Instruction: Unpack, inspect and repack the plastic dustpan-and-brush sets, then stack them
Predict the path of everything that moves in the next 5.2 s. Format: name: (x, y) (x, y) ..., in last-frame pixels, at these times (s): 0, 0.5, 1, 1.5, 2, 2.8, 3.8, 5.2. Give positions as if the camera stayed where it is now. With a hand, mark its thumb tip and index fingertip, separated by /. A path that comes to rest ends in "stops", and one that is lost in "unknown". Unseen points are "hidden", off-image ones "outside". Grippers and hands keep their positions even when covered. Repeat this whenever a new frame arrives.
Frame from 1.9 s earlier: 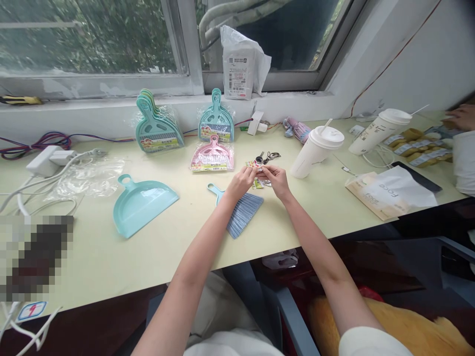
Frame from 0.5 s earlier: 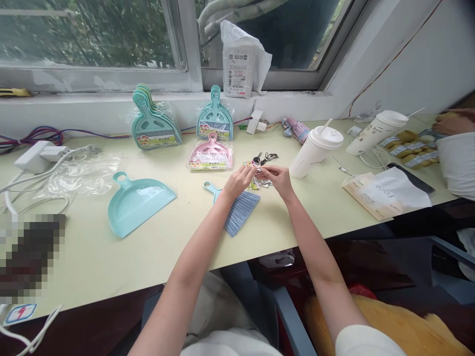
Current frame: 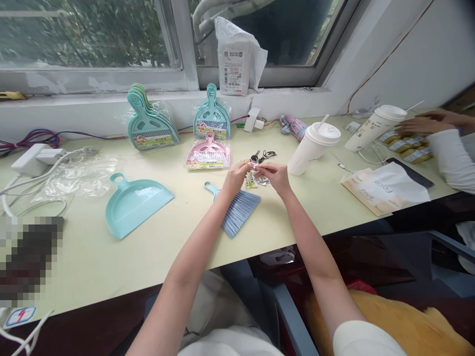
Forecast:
left hand: (244, 170)/(253, 170) (248, 169)/(253, 174) (246, 173)/(251, 173) (247, 172)/(252, 173) (247, 172)/(253, 173) (248, 175)/(253, 175) (245, 175)/(251, 179) (255, 180)/(246, 182)

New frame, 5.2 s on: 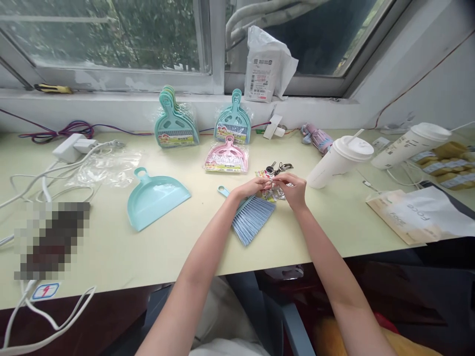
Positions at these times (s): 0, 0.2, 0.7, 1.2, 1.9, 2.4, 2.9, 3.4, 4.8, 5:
left hand: (276, 189)/(266, 189) (275, 190)/(264, 189) (270, 193)/(262, 190) (270, 193)/(260, 190) (272, 187)/(262, 191) (272, 180)/(273, 183) (268, 179)/(271, 179) (268, 178)/(268, 180) (274, 177)/(274, 182) (273, 175)/(273, 179)

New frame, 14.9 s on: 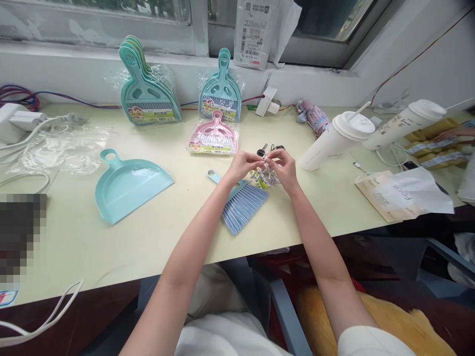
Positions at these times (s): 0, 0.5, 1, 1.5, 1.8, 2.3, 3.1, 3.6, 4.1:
left hand: (268, 163)/(268, 164) (272, 161)/(271, 162) (272, 161)/(274, 164) (272, 162)/(271, 170) (272, 162)/(272, 169) (272, 162)/(272, 168) (269, 164)/(268, 173) stops

